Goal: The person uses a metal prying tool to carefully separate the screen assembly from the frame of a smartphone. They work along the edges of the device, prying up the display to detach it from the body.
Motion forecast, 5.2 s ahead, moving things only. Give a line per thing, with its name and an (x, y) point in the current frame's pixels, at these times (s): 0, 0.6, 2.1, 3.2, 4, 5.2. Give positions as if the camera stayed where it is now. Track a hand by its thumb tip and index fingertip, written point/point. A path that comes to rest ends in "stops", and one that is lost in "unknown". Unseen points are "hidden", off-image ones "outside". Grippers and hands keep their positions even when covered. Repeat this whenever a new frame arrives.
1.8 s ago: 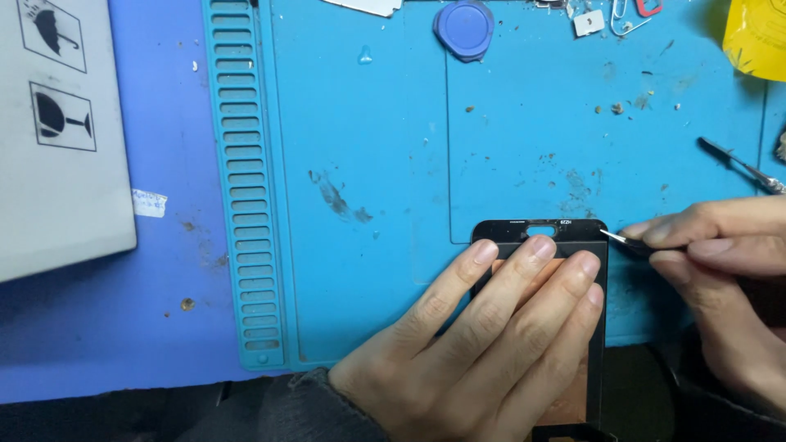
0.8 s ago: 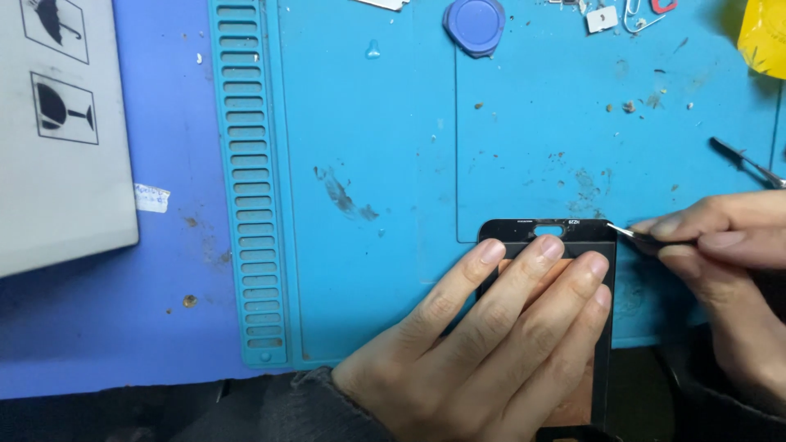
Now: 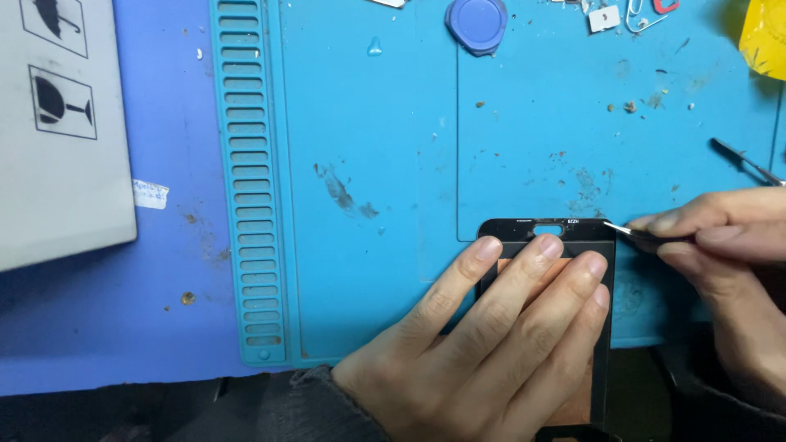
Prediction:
left hand: (591, 339)/(607, 298) (597, 340)/(604, 301) (591, 340)/(599, 301) (601, 332)/(597, 307) (598, 329)/(595, 302) (587, 361)/(608, 304)
right hand: (669, 237)/(675, 235) (679, 243)/(705, 238) (671, 231)/(682, 233) (674, 238)/(704, 238) (677, 237)/(701, 226) (658, 223)/(668, 245)

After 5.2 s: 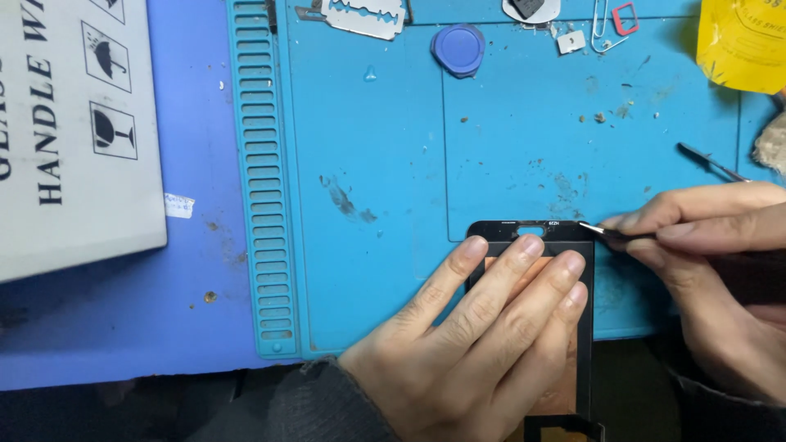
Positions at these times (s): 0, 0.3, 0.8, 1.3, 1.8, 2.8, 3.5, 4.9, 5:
black smartphone screen assembly with copper backing: (528, 329) (531, 332) (520, 341) (507, 342) (507, 336) (507, 335) (512, 332) (518, 333) (519, 332)
black metal prying tool with silver tip: (631, 241) (634, 240) (657, 232) (637, 244) stops
left hand: (559, 344)/(578, 294) (562, 345)/(581, 295) (542, 363)/(576, 314) (517, 364)/(563, 312) (523, 363)/(561, 305) (531, 352)/(561, 305) (536, 351)/(564, 306) (537, 354)/(571, 308) (539, 353)/(570, 306)
right hand: (630, 225)/(640, 244) (637, 226)/(637, 241) (667, 232)/(680, 227) (638, 229)/(632, 234) (636, 236)/(638, 238) (640, 229)/(638, 228) (632, 237)/(637, 238) (633, 235)/(631, 239) (634, 235)/(627, 233)

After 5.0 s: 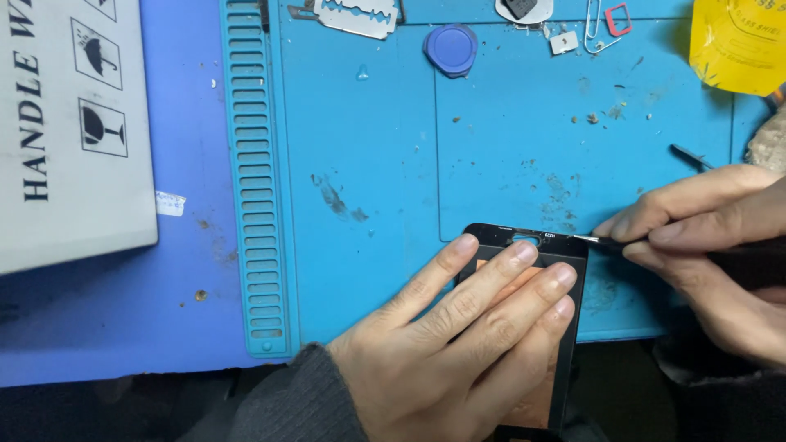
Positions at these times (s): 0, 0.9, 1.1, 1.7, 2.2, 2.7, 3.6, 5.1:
right hand: (630, 239)/(623, 237) (630, 244)/(626, 247) (627, 236)/(625, 245) (629, 235)/(623, 243) (625, 235)/(626, 246) (639, 255)/(614, 238) (625, 246)/(625, 246) (625, 243)/(624, 246)

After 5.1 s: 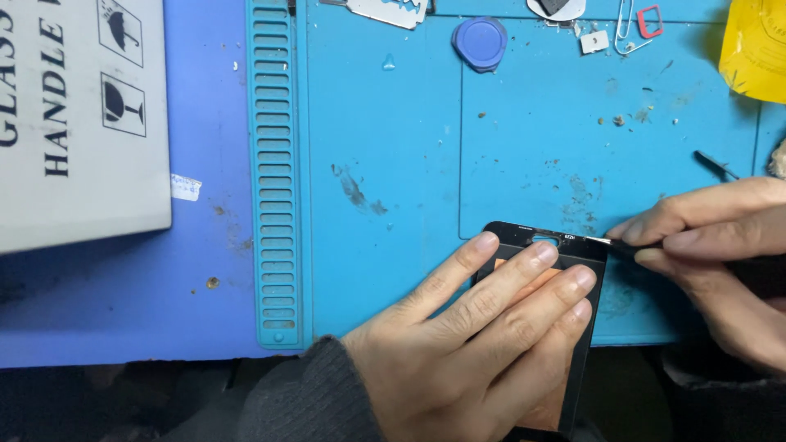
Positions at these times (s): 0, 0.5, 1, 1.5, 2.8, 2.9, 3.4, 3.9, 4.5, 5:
black smartphone screen assembly with copper backing: (532, 338) (533, 337) (531, 338) (529, 337) (525, 347) stops
left hand: (554, 357)/(586, 308) (549, 363)/(587, 308) (547, 363)/(581, 309) (552, 358)/(584, 309) (540, 375)/(578, 319) stops
right hand: (647, 246)/(646, 249) (641, 247)/(647, 245) (644, 250)/(661, 241) (646, 247)/(647, 244) (648, 240)/(645, 242) (649, 246)/(654, 250) (641, 246)/(646, 247) (657, 238)/(662, 242) (651, 245)/(658, 253) (647, 244)/(649, 248)

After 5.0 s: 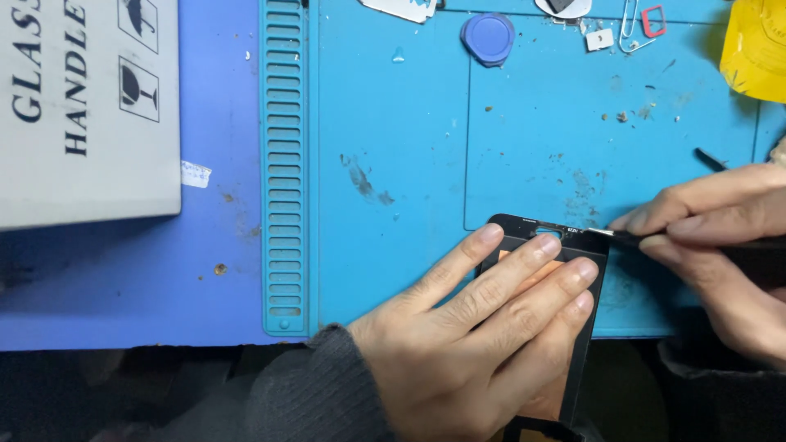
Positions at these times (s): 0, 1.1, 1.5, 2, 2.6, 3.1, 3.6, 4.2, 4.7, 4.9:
right hand: (650, 233)/(652, 236) (635, 224)/(633, 232) (647, 229)/(647, 238) (650, 232)/(655, 236) (641, 231)/(643, 246) (653, 238)/(665, 236) (644, 232)/(648, 235) (652, 233)/(656, 237) (637, 231)/(637, 231) (639, 234)/(637, 231)

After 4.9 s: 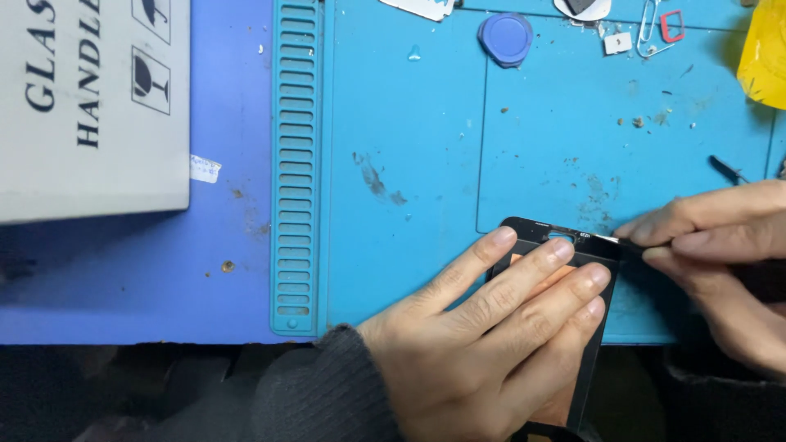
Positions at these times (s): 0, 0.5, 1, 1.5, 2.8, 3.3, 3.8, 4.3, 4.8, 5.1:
right hand: (647, 239)/(645, 236) (656, 238)/(658, 241) (642, 243)/(633, 242) (651, 239)/(647, 244) (642, 245)/(641, 242) (645, 244)/(641, 240) (649, 244)/(649, 244) (638, 250)/(632, 247) (639, 245)/(633, 242) (646, 241)/(641, 249)

